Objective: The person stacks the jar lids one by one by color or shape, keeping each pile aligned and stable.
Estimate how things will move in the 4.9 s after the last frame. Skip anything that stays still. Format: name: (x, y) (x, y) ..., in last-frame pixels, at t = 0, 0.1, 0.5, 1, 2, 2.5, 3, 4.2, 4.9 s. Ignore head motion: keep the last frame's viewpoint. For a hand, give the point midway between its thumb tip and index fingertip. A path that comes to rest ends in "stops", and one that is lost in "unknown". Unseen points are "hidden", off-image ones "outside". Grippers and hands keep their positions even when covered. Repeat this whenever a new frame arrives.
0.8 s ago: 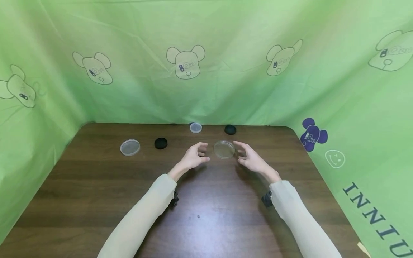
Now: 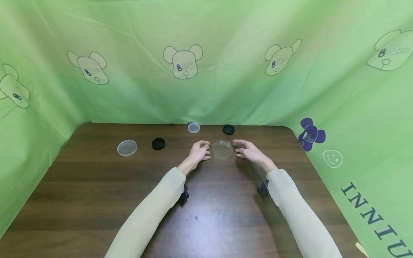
left hand: (220, 145) (219, 144) (220, 142) (223, 147) (227, 151) (227, 152) (228, 151) (224, 149) (221, 150)
right hand: (248, 147) (248, 146) (245, 145) (242, 146) (237, 150) (237, 151) (238, 151) (234, 149) (230, 149)

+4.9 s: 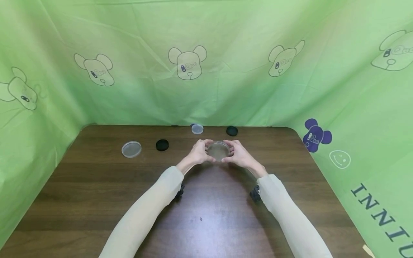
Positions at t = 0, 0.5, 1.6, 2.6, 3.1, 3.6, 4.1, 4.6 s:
large clear lid: (218, 151) (214, 153) (204, 155) (190, 161) (181, 165) (171, 168) (163, 171) (153, 172)
left hand: (225, 151) (220, 152) (209, 155) (195, 161) (186, 164) (177, 167) (168, 170) (158, 172)
right hand: (234, 150) (230, 151) (219, 154) (205, 160) (196, 163) (187, 167) (178, 169) (169, 171)

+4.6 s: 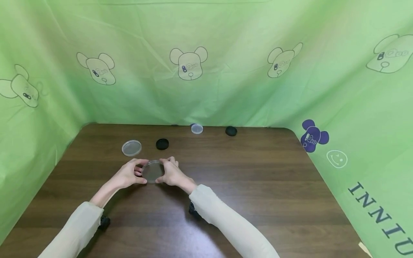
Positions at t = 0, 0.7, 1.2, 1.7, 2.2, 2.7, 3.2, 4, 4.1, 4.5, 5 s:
large clear lid: (153, 171) (150, 172) (150, 173) (149, 181) stops
left hand: (158, 171) (155, 172) (155, 173) (154, 181) (153, 180) (153, 179) (153, 179) (151, 175) (150, 174) (145, 172) (139, 167)

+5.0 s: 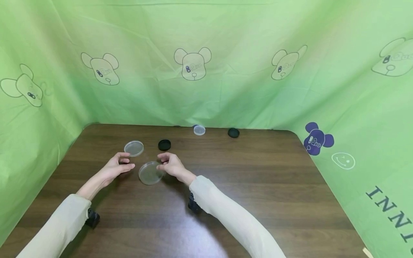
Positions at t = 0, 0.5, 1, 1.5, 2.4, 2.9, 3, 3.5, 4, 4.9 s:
left hand: (143, 159) (139, 153) (136, 150) (135, 145) (139, 144) (140, 144) (140, 144) (141, 148) stops
right hand: (168, 162) (168, 156) (163, 152) (160, 149) (154, 147) stops

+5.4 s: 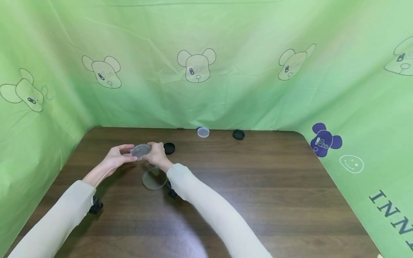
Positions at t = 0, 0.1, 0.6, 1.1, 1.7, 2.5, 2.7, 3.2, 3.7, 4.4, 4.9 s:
medium frosted lid: (141, 151) (141, 150) (143, 151) (145, 154) (149, 159) (154, 165) (155, 168) (155, 173) stops
left hand: (147, 152) (147, 152) (149, 153) (151, 155) (154, 159) (160, 165) (160, 167) (161, 173) (160, 174) stops
right hand: (156, 151) (156, 150) (158, 151) (160, 154) (163, 159) (169, 165) (170, 167) (170, 173) stops

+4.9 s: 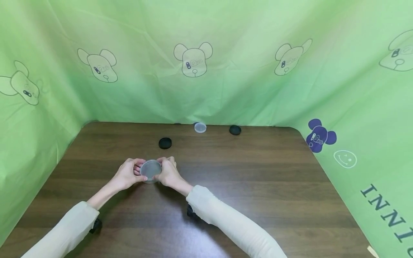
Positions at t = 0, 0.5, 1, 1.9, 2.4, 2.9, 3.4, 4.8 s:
left hand: (157, 170) (157, 171) (157, 171) (157, 171) (157, 171) (156, 168) (152, 161) (161, 154)
right hand: (166, 170) (166, 171) (167, 169) (167, 170) (167, 169) (166, 170) (166, 168) (196, 157)

